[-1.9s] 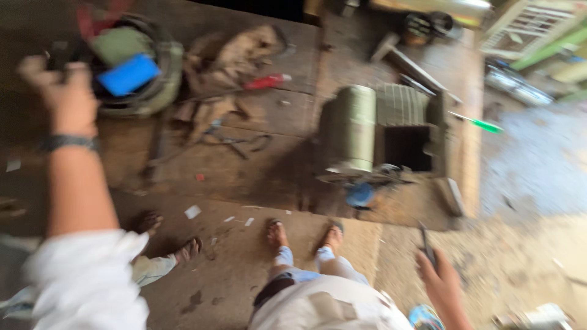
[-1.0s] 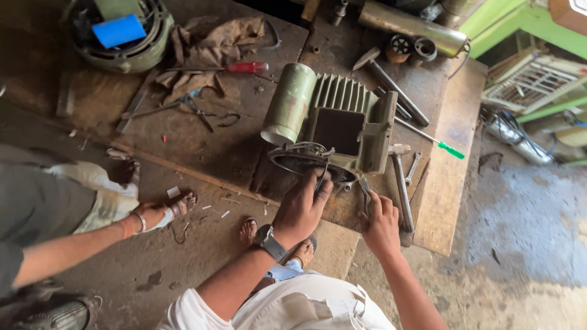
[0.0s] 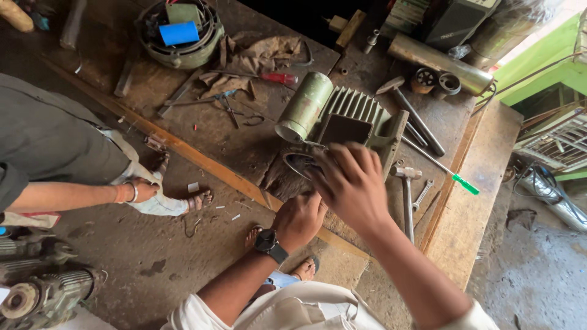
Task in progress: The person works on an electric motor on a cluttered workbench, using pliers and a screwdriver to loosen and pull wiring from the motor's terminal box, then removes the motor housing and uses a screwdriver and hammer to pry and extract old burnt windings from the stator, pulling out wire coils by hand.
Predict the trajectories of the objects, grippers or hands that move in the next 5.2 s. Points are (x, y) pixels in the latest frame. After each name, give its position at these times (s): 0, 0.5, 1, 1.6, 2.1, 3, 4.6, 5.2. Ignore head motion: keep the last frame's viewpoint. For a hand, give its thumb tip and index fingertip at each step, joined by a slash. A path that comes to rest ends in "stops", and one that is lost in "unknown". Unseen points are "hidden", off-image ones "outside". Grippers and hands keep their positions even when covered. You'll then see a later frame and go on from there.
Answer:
blue cylindrical capacitor with wires: hidden hidden hidden (177, 113) outside hidden hidden hidden
long green-handled screwdriver: (444, 169) (444, 169) (444, 169) (444, 169) (444, 169) (444, 169) (520, 156) hidden
left hand: (329, 198)/(323, 190) (321, 199)/(311, 199) (211, 237)/(207, 240) (151, 73)/(144, 80) outside (226, 70)/(222, 63) (312, 145)/(306, 120) (312, 140)/(314, 119)
right hand: (316, 173)/(322, 154) (337, 128)/(351, 122) (361, 147)/(356, 131) (402, 256)/(397, 252) (385, 281)/(379, 279) (356, 264)/(358, 265) (549, 180)/(546, 169) unknown

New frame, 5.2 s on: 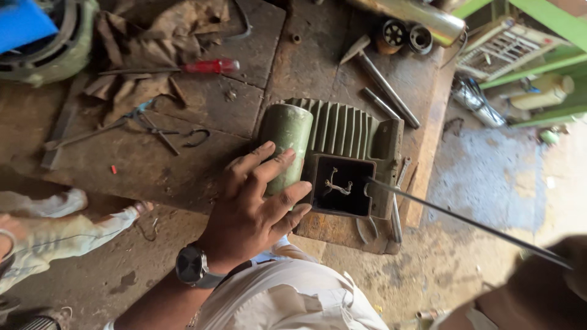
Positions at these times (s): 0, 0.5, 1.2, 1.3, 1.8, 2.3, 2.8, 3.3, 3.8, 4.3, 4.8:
long green-handled screwdriver: hidden hidden (488, 224) (505, 192) (513, 137) (509, 143) (525, 156) (526, 161) (448, 222) (445, 226) (447, 221)
left hand: (305, 208)/(304, 186) (305, 213)/(304, 187) (304, 209)/(302, 188) (306, 210)/(304, 187) (403, 198)/(420, 143) (462, 199)/(430, 160) (451, 194)/(424, 152) (424, 189)/(406, 169) (340, 207)/(351, 206) (337, 211)/(347, 207) (343, 218)/(354, 206)

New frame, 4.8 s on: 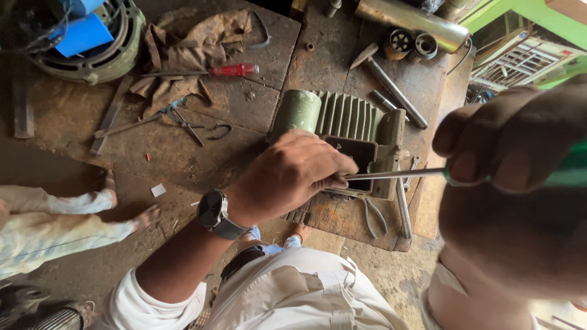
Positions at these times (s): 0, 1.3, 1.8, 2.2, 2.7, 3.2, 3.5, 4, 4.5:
terminal box with green cylindrical can: (310, 128) (310, 128) (310, 128) (310, 128) (310, 128) (310, 128) (331, 155) (323, 145) (326, 143)
long green-handled screwdriver: (431, 172) (457, 161) (476, 164) (500, 181) (490, 167) (481, 166) (527, 202) (550, 196) (496, 194)
left hand: (344, 180)/(353, 168) (361, 185)/(369, 170) (370, 191)/(370, 177) (369, 195)/(375, 177) (367, 193)/(367, 175) (381, 197)/(356, 173) (357, 209)/(359, 138) (335, 196)/(346, 134) (334, 194)/(353, 133)
right hand: (575, 206)/(544, 197) outside/(548, 95) outside/(523, 134) outside/(547, 143) outside/(535, 129) outside/(555, 86) outside/(583, 124) outside outside

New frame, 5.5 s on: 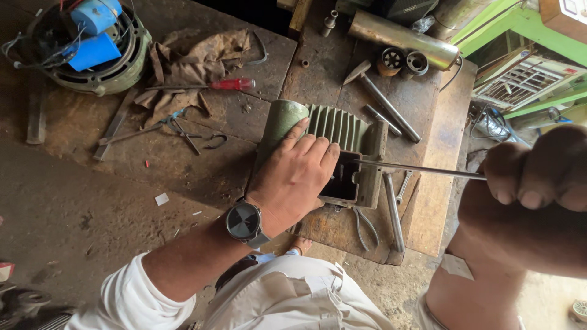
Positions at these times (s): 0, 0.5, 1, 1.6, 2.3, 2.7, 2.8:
long green-handled screwdriver: (454, 172) (445, 200) (449, 166) (459, 153) (458, 138) (454, 159) (457, 162)
left hand: (316, 180)/(332, 144) (316, 191)/(332, 144) (316, 191)/(332, 145) (319, 196)/(332, 145) stops
right hand: outside/(562, 210) (586, 261)/(542, 252) (567, 190)/(538, 184) (557, 173)/(535, 167) (561, 149)/(542, 144) (557, 143)/(542, 138) (557, 143)/(541, 137)

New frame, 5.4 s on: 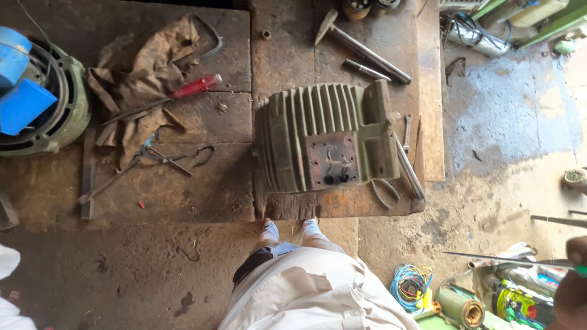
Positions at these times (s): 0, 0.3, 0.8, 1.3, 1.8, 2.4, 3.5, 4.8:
green finned motor housing: (323, 138) (323, 138) (323, 138) (323, 138) (323, 138) (323, 138) (330, 137) (294, 57)
long green-handled screwdriver: hidden (532, 238) (497, 152) (402, 125) (388, 103) stops

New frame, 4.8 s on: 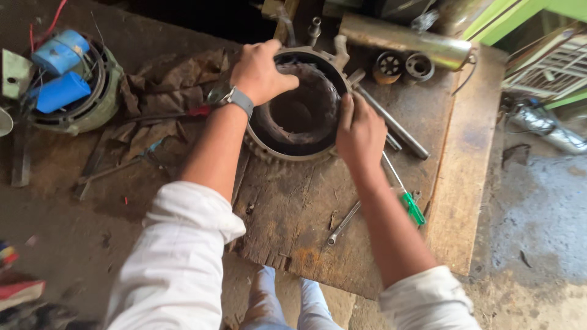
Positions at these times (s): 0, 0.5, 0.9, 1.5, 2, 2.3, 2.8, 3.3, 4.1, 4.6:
green finned motor housing: (297, 105) (301, 153) (300, 152) (288, 159) (273, 189) stops
small steel-handled hammer: (398, 236) (398, 236) (398, 236) (398, 236) (405, 241) (400, 234) (393, 231) (387, 228) (379, 230) (376, 231)
left hand: (299, 74)/(281, 48) (277, 201)/(239, 181) (290, 220)/(284, 167) (325, 224)/(291, 198) (312, 268)/(286, 231) (236, 309)/(221, 291) (273, 265)/(273, 257) (178, 234)/(189, 249) (80, 172)/(71, 163) (163, 165)/(148, 163)
right hand: (346, 94)/(347, 89) (317, 80)/(317, 66) (454, 239)/(441, 228) (457, 322)/(449, 312) (411, 279)/(412, 269) (401, 266)/(409, 245) (393, 265)/(405, 236) (386, 252)/(402, 237) (377, 250)/(396, 237) (373, 249)/(393, 234)

